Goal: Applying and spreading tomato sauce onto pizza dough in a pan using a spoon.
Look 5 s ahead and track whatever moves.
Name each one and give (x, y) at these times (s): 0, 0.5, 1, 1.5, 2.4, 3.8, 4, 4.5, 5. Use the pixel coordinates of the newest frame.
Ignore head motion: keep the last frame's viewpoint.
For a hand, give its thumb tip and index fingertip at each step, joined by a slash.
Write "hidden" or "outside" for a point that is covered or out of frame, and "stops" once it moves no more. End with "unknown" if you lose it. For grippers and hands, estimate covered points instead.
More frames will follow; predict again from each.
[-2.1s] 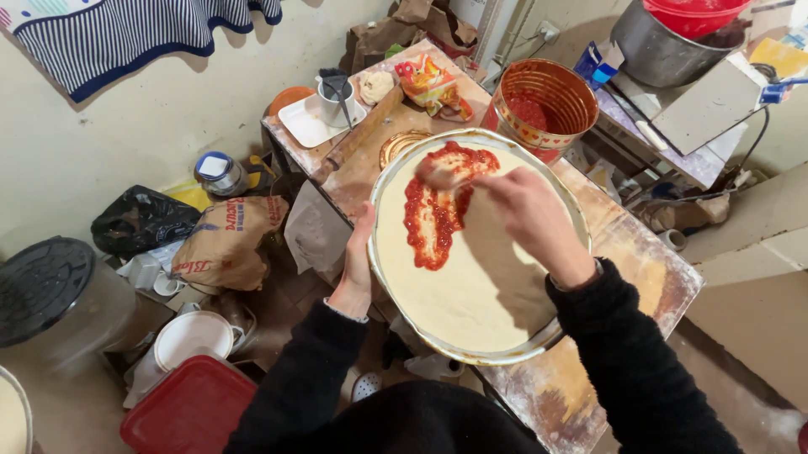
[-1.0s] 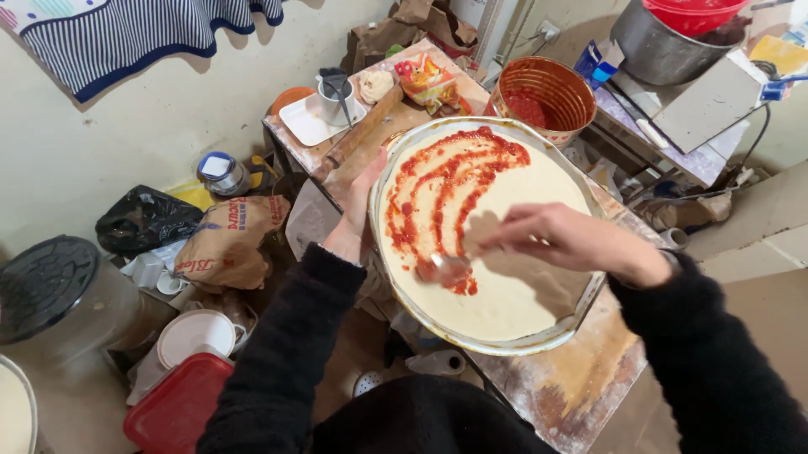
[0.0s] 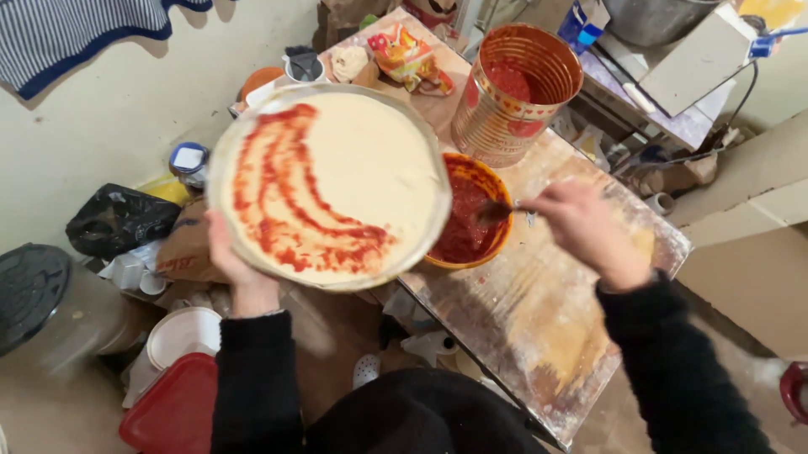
round metal pan with pizza dough: (330, 187) (310, 185) (343, 187) (392, 226) (414, 250) (404, 219) (414, 233) (428, 240) (454, 247)
metal spoon: (508, 209) (488, 239) (516, 218) (500, 158) (478, 141) (480, 231) (506, 250) (494, 247) (498, 190)
left hand: (208, 212)/(242, 173) (194, 239)/(221, 193) (237, 222)/(259, 186) (256, 220)/(299, 191) (272, 221)/(325, 200) (268, 218)/(307, 185) (276, 212)/(325, 185) (296, 203)/(344, 185) (323, 197)/(366, 187)
right hand: (548, 213)/(521, 205) (502, 244)/(492, 241) (543, 223)/(532, 212) (550, 175)/(524, 160) (519, 138)/(493, 132) (540, 229)/(510, 212) (549, 234)/(520, 229) (555, 247)/(517, 230) (553, 224)/(518, 195)

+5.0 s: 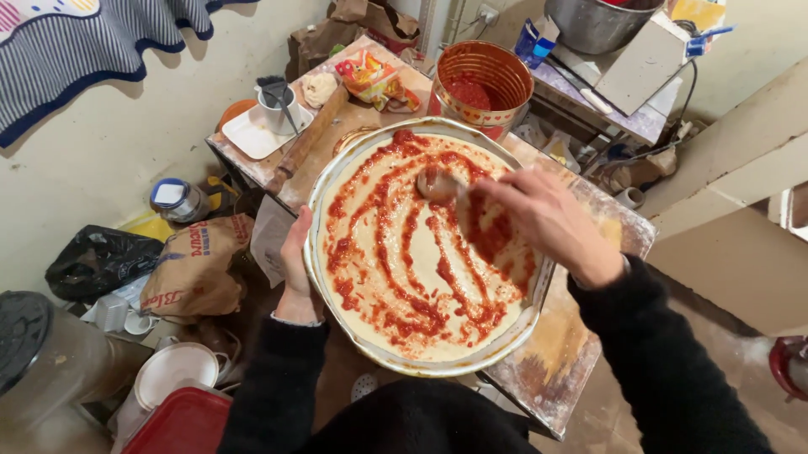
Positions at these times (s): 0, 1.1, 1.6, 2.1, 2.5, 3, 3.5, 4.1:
round metal pan with pizza dough: (429, 246) (657, 360) outside outside outside outside outside outside
metal spoon: (462, 188) (725, 365) outside outside outside outside outside outside
left hand: (301, 208)/(341, 197) (590, 244)/(621, 263) (766, 361)/(794, 389) outside outside outside outside outside
right hand: (515, 215)/(480, 190) (756, 427)/(744, 379) outside outside outside outside outside outside

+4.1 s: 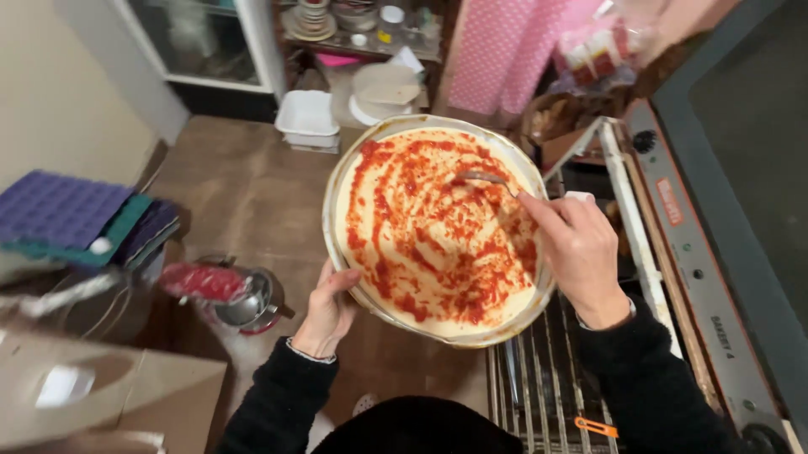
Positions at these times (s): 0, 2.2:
left hand: (354, 274)/(363, 235) outside

